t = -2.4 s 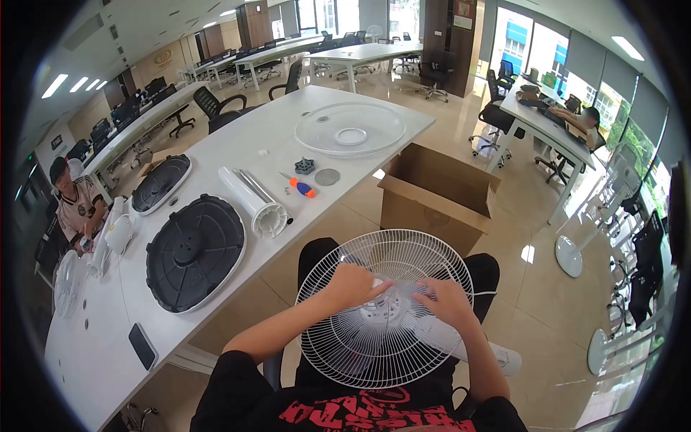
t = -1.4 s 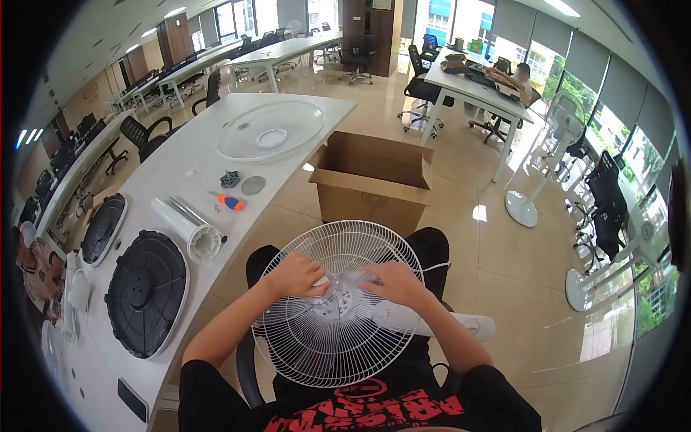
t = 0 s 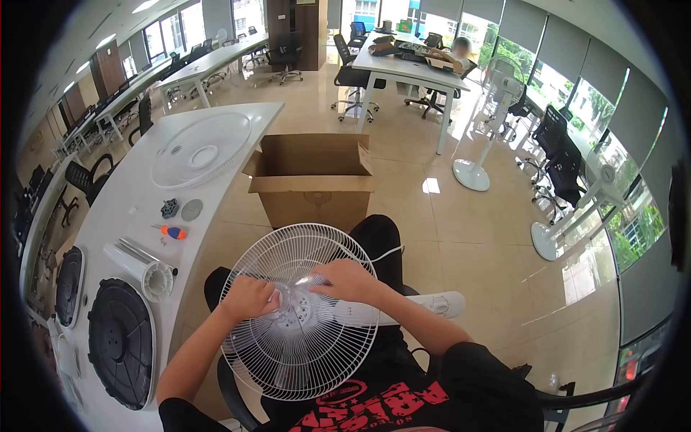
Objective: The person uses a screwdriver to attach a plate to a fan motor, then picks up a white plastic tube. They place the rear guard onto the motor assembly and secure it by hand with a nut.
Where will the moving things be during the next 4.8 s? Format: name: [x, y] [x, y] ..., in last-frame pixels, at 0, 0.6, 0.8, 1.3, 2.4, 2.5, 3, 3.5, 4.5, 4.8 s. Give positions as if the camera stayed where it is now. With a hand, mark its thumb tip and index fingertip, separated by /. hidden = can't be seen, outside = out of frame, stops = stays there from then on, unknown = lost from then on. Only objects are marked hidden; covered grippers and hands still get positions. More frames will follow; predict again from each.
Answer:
clear plastic fan blade: [287, 302] [284, 302] [285, 301] [285, 302] [278, 307] [277, 309] [275, 305] [274, 308] stops
white fan motor assembly with rear wire guard: [299, 312] [297, 312] [297, 312] [296, 312] [287, 318] [286, 317] [290, 312] [291, 315] [285, 321] [283, 321]
left hand: [277, 296]/[262, 296] [279, 289]/[261, 301] [278, 281]/[264, 298] [275, 287]/[262, 299] [273, 302]/[261, 296] [268, 307]/[265, 295] [265, 308]/[257, 281] [265, 311]/[256, 284] [271, 307]/[263, 292] [269, 307]/[262, 292]
right hand: [311, 290]/[316, 278] [310, 290]/[315, 278] [310, 291]/[317, 280] [311, 289]/[318, 279] [310, 293]/[316, 281] [309, 292]/[316, 279] [310, 289]/[314, 277] [311, 293]/[316, 280] outside outside

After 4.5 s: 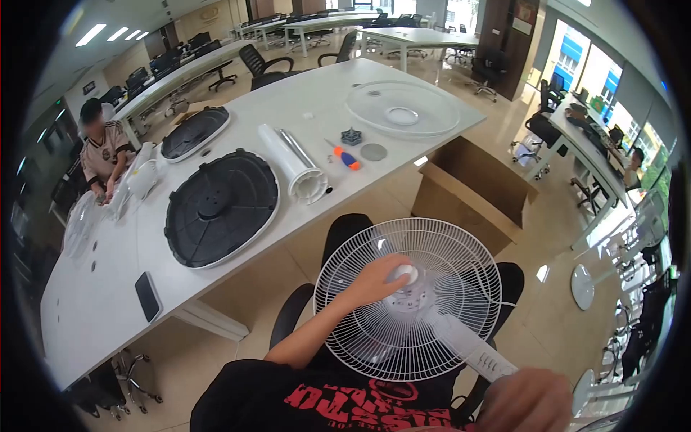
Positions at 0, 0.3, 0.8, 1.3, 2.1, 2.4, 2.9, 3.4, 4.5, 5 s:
left hand: [408, 280]/[409, 264] [407, 279]/[408, 263] [406, 276]/[407, 261] [406, 276]/[407, 261] [406, 276]/[408, 261] [408, 277]/[404, 256] [397, 273]/[404, 249] [396, 276]/[401, 247] [395, 274]/[406, 247] [397, 280]/[413, 253]

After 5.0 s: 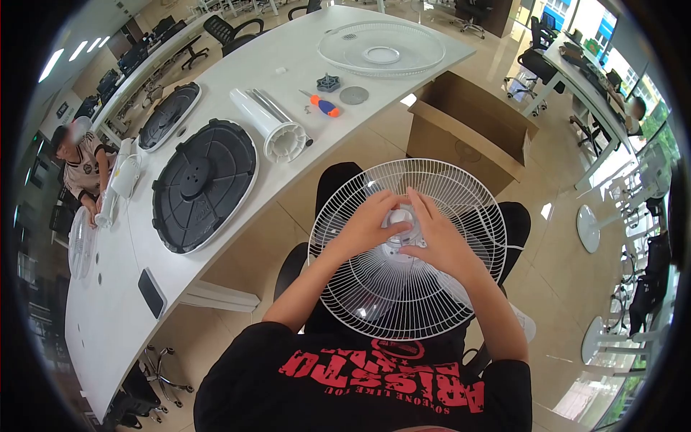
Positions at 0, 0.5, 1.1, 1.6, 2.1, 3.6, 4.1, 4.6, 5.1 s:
white blade cap: [399, 220] [401, 221] [401, 218] [397, 218] [368, 155] [377, 91] stops
left hand: [391, 231]/[406, 200] [397, 240]/[412, 211] [400, 239]/[406, 202] [399, 235]/[405, 209] [371, 167]/[368, 146] [375, 256]/[380, 215] [382, 260]/[389, 203] [394, 253]/[398, 203] [389, 253]/[399, 207]
right hand: [404, 251]/[412, 190] [405, 251]/[413, 189] [406, 253]/[409, 190] [406, 254]/[409, 192] [406, 253]/[404, 222] [402, 247]/[404, 215] [401, 247]/[405, 218] [401, 246]/[407, 209] [396, 253]/[411, 222]

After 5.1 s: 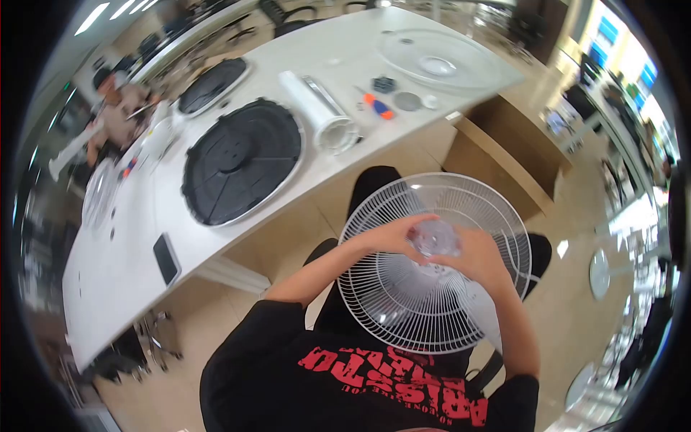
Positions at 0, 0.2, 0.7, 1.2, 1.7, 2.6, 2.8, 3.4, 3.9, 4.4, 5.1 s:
clear plastic fan blade: [434, 239] [435, 238] [439, 237] [426, 240] [426, 240] [247, 90] [214, 136] [227, 155] [223, 152] stops
left hand: [422, 265]/[438, 221] [418, 264]/[440, 218] [418, 265]/[434, 219] [425, 259]/[443, 209] [423, 252]/[468, 233] [264, 114]/[259, 62] [222, 147]/[210, 113] [238, 146]/[229, 118] [369, 220]/[361, 196] [427, 261]/[442, 237] [430, 266]/[444, 239]
right hand: [431, 265]/[448, 238] [433, 262]/[450, 237] [434, 265]/[451, 229] [478, 246]/[472, 243] [503, 250]/[498, 247] [478, 278]/[478, 260] [477, 279]/[478, 261] [482, 275]/[484, 258] [527, 266]/[538, 251] [460, 272]/[465, 252] [437, 265]/[448, 251]

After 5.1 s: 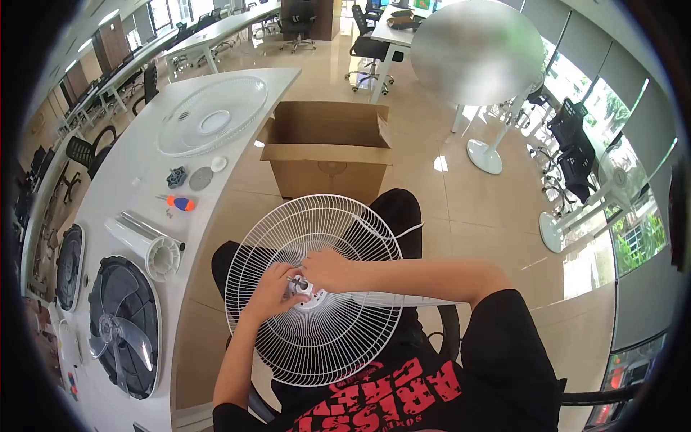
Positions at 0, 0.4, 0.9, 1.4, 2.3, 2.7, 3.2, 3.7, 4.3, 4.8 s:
left hand: [308, 303]/[300, 273] [309, 303]/[300, 275] [310, 299]/[298, 275] [317, 291]/[299, 276] [310, 302]/[306, 278] [313, 298]/[300, 282] [318, 295]/[308, 275] [317, 296]/[301, 277] [316, 297]/[307, 279] [318, 288]/[301, 277]
right hand: [316, 294]/[315, 276] [315, 290]/[312, 278] [315, 284]/[314, 277] [315, 278]/[312, 273] [323, 276]/[317, 269] [314, 270]/[312, 271] stops

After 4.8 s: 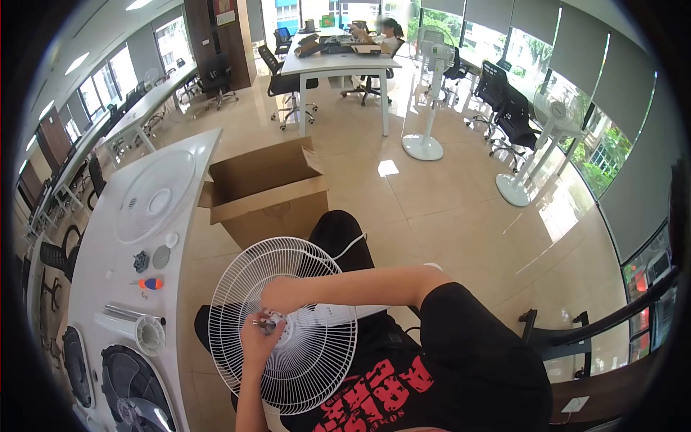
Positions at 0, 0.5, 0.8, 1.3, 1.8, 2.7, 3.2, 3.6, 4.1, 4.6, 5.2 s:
left hand: [283, 323]/[266, 318] [283, 335]/[270, 318] [285, 340]/[270, 318] [284, 320]/[266, 309] [279, 336]/[267, 316] [281, 335]/[263, 317] [282, 337]/[262, 313] [281, 329]/[256, 310] [281, 336]/[272, 320] [286, 325]/[262, 324] [280, 341]/[271, 315]
right hand: [276, 310]/[274, 307] [276, 311]/[275, 308] [278, 312]/[273, 308] [282, 316]/[266, 310] [267, 310]/[260, 310] [273, 306]/[266, 306] [269, 306]/[258, 305] [269, 308]/[254, 305] [270, 307]/[254, 303] [275, 307]/[258, 303] [275, 307]/[260, 305]

